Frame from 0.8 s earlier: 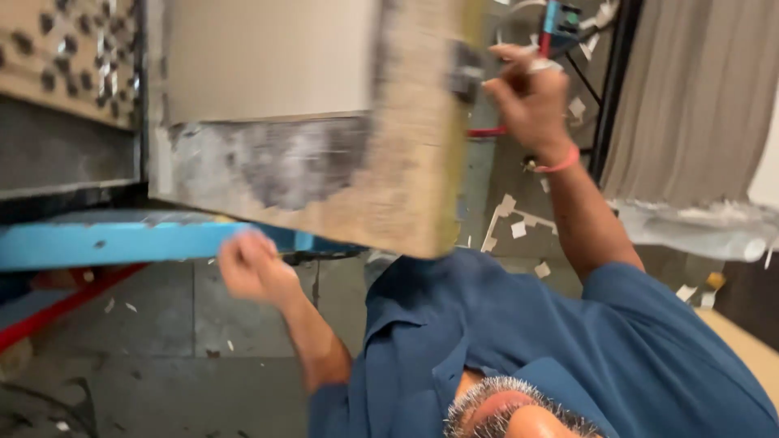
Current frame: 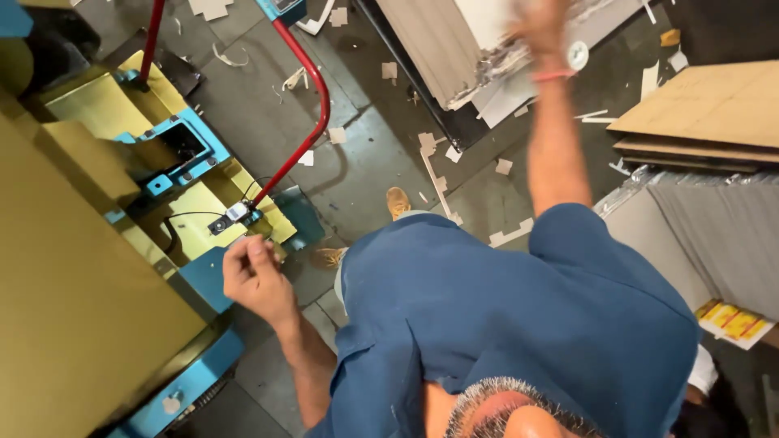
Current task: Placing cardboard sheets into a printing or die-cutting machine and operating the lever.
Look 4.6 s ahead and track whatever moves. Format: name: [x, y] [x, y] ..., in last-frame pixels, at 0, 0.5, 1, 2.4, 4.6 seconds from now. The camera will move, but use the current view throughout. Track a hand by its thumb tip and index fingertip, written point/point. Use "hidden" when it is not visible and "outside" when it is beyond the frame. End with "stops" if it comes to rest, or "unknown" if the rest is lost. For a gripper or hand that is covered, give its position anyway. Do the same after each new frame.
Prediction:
large white cardboard sheet: [484, 17] [455, 12] [426, 7] [100, 201] hidden
large white cardboard sheet: hidden hidden hidden [396, 35] [418, 25]
left hand: [250, 242]/[255, 242] [430, 71]/[429, 69] [326, 79]/[342, 74] [70, 304]/[76, 312] [306, 95]/[319, 86]

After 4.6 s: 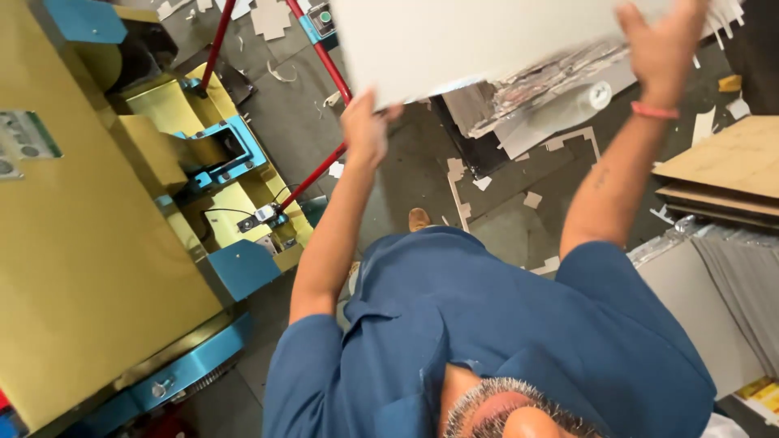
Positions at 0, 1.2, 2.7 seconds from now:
large white cardboard sheet: [481, 36] [198, 130] hidden
left hand: [368, 89]/[380, 83] [99, 238]/[101, 243] [262, 254]/[259, 252]
right hand: [629, 21]/outside [334, 111]/[345, 74] [458, 39]/[471, 11]

